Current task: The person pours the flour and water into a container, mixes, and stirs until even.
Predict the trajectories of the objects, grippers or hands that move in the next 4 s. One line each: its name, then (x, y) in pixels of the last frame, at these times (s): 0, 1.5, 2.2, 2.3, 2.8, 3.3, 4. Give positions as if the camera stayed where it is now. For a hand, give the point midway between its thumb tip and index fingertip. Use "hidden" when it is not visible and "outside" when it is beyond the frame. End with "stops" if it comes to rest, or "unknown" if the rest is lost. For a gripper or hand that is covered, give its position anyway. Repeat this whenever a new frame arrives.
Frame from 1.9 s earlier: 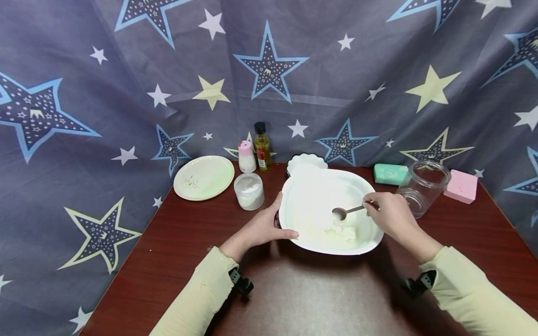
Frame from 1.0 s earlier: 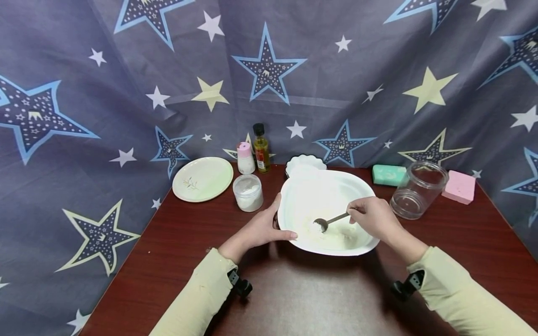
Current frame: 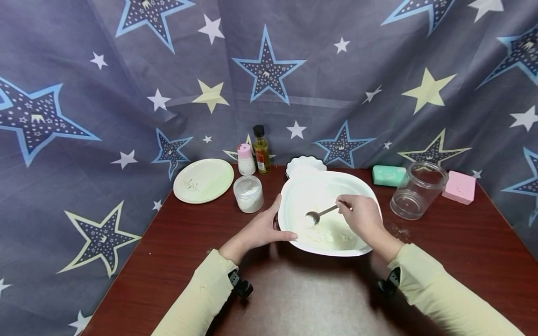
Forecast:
small metal spoon: (324, 212) (361, 218) (352, 225) (352, 225) (338, 229) (325, 226) (322, 212)
right hand: (331, 204) (365, 208) (356, 214) (356, 214) (347, 219) (333, 216) (330, 208)

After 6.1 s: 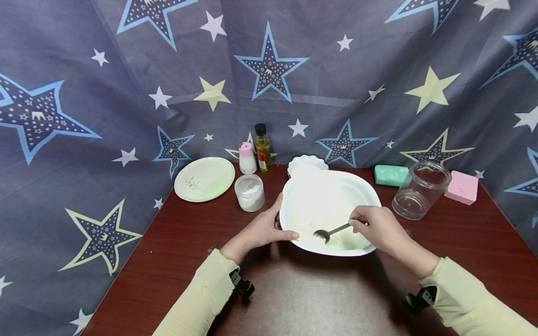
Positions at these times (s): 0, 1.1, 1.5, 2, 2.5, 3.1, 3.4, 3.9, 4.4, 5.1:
small metal spoon: (335, 231) (324, 208) (337, 204) (357, 208) (363, 223) (345, 232) (333, 231) (320, 222) (330, 207) (351, 204)
right hand: (345, 223) (332, 207) (346, 203) (364, 205) (369, 216) (355, 224) (344, 223) (331, 218) (339, 207) (360, 203)

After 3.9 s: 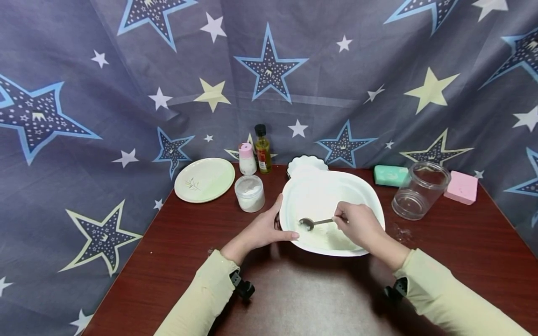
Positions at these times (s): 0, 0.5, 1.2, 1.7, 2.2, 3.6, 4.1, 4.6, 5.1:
small metal spoon: (319, 222) (330, 208) (351, 204) (359, 211) (363, 223) (328, 231) (321, 220) (333, 208) (347, 202)
right hand: (330, 219) (339, 207) (359, 203) (366, 210) (369, 218) (339, 225) (334, 217) (344, 208) (358, 202)

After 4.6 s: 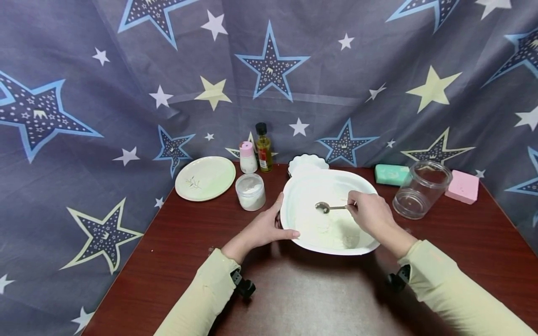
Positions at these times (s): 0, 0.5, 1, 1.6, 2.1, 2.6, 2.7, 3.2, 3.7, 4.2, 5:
small metal spoon: (334, 207) (348, 201) (356, 204) (360, 217) (359, 230) (341, 232) (339, 230) (333, 221) (338, 215) (350, 210) (357, 224)
right hand: (345, 207) (359, 201) (366, 203) (372, 213) (367, 224) (352, 225) (351, 223) (349, 217) (353, 213) (362, 208) (367, 219)

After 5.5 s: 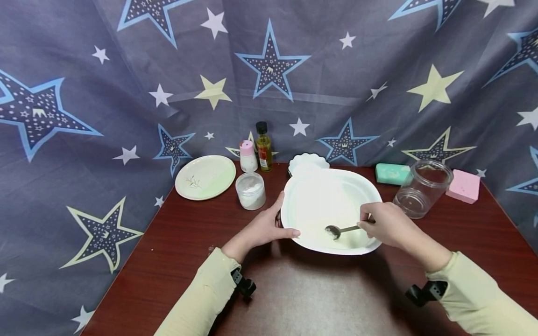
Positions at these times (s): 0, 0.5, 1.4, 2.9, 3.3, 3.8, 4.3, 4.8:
small metal spoon: (345, 230) (326, 226) (343, 215) (324, 216) (335, 207) (349, 203) (359, 208) (361, 224)
right hand: (355, 225) (338, 222) (357, 214) (337, 216) (347, 207) (356, 203) (366, 207) (371, 218)

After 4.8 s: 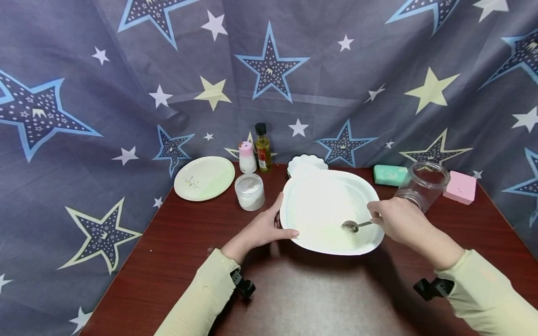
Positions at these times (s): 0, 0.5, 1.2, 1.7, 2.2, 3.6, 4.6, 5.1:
small metal spoon: (360, 225) (340, 234) (318, 221) (327, 208) (342, 201) (351, 229) (325, 216) (332, 205)
right hand: (369, 219) (355, 227) (333, 221) (338, 210) (352, 202) (362, 226) (338, 218) (340, 208)

